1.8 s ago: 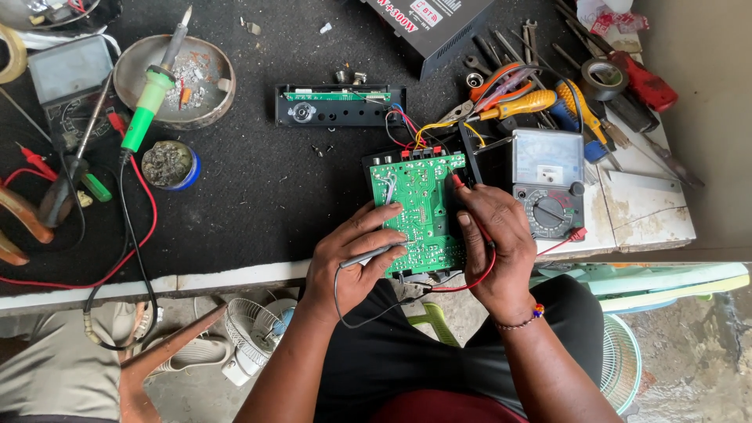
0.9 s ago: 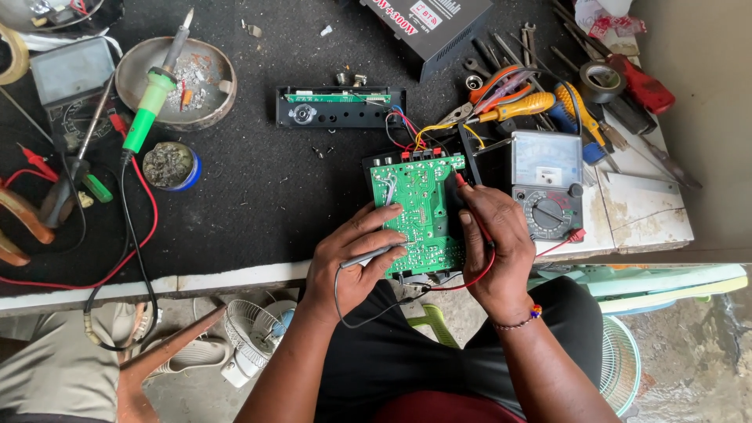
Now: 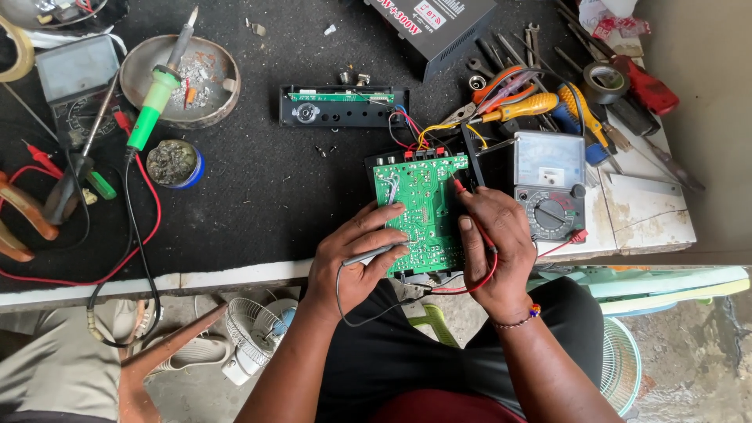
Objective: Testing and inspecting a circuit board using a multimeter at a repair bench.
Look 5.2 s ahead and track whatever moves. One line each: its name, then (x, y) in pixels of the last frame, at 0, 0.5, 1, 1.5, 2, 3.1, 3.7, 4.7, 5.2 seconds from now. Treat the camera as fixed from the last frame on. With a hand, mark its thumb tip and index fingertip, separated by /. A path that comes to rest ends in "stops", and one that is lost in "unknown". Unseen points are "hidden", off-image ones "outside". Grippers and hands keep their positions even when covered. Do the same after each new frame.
red multimeter probe: (471, 209) (467, 218) (463, 215) (465, 217) (458, 215) (453, 208) (452, 208) (465, 252) (466, 252)
black multimeter probe: (371, 254) (370, 254) (370, 254) (371, 253) (370, 252) (371, 252) (372, 252) (371, 253) (342, 251)
left hand: (409, 247)/(410, 238) (408, 247)/(410, 238) (407, 248)/(411, 239) (406, 247)/(410, 238) (406, 246)/(410, 237) (406, 246)/(409, 238) (406, 247)/(409, 238) (407, 248)/(409, 237) (380, 238)/(381, 227)
right hand: (465, 217)/(463, 197) (461, 225)/(457, 206) (459, 223)/(453, 205) (459, 223)/(454, 204) (450, 224)/(448, 203) (445, 216)/(442, 193) (444, 215)/(439, 193) (451, 269)/(453, 245) (449, 271)/(457, 247)

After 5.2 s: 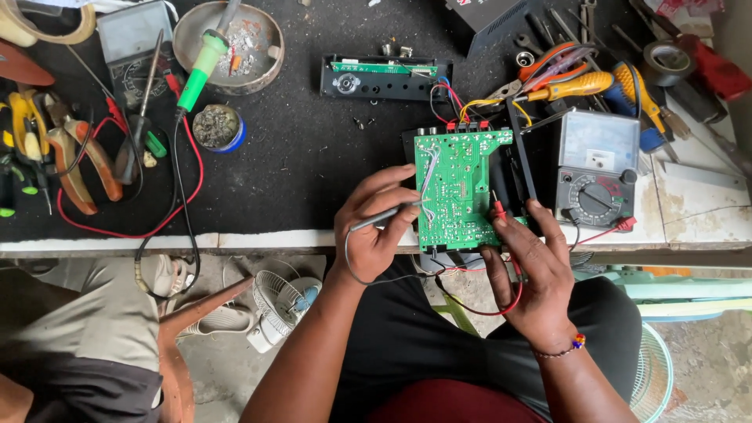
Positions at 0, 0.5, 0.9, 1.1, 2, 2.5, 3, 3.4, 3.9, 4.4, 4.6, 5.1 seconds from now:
red multimeter probe: (505, 228) (503, 225) (503, 226) (502, 224) (468, 184) (461, 185) (490, 181) (475, 193) (450, 182) (454, 179) (480, 183) (517, 207)
left hand: (418, 206)/(419, 196) (423, 202)/(409, 183) (426, 203)/(404, 180) (429, 201)/(410, 191) stops
right hand: (485, 247)/(496, 221) (483, 245)/(493, 219) (484, 248)/(495, 223) (487, 249)/(497, 222) (481, 189)/(473, 183) (476, 190)/(467, 182) (493, 205)/(483, 183) (455, 214)/(457, 203) (442, 205)/(438, 200) (443, 205)/(438, 196) (455, 211)/(458, 196) (478, 246)/(499, 218)

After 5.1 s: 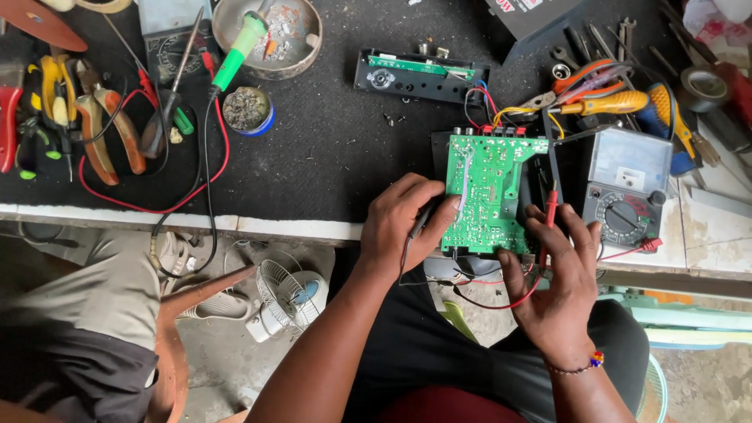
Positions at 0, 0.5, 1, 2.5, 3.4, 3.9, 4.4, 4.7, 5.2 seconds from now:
black multimeter probe: (421, 220) (420, 223) (417, 218) (429, 214) (449, 220) (447, 229) (443, 235) (441, 234) (407, 223)
left hand: (457, 201)/(444, 195) (454, 200)/(446, 197) (445, 198)/(445, 193) (467, 202)/(455, 200) (461, 205)/(489, 197) (459, 216)/(478, 213) (461, 227)/(476, 221) (457, 225)/(471, 221) (439, 207)/(429, 184)

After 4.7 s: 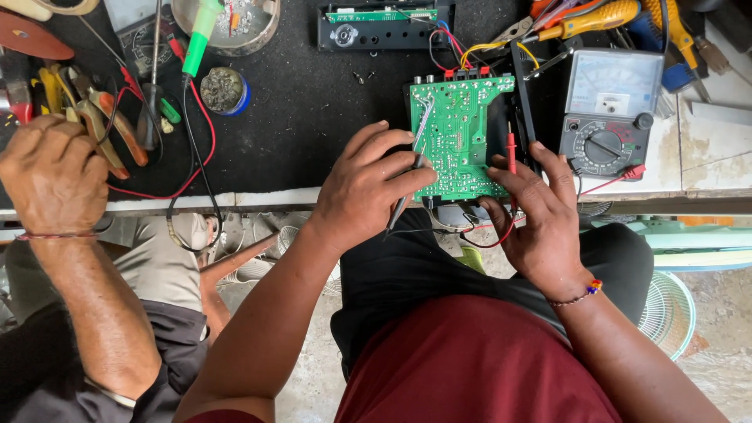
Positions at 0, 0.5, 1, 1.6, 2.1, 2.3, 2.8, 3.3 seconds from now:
red multimeter probe: (512, 163) (512, 162) (512, 162) (512, 163) (513, 163) (517, 163) (531, 184) (510, 219)
black multimeter probe: (407, 188) (374, 182) (390, 195) (401, 198) (398, 199) (395, 196) (389, 207) (475, 232)
left hand: (422, 178)/(434, 172) (404, 162)/(390, 141) (412, 170)/(408, 148) (421, 177)/(430, 164) (417, 176)/(424, 161) (417, 173)/(420, 155) (396, 189)/(411, 161) (469, 231)/(490, 190)
right hand: (479, 195)/(489, 170) (480, 196)/(490, 171) (480, 196)/(489, 171) (479, 196)/(489, 170) (481, 196)/(489, 171) (483, 195)/(493, 170) (503, 218)/(510, 203) (482, 272)/(495, 232)

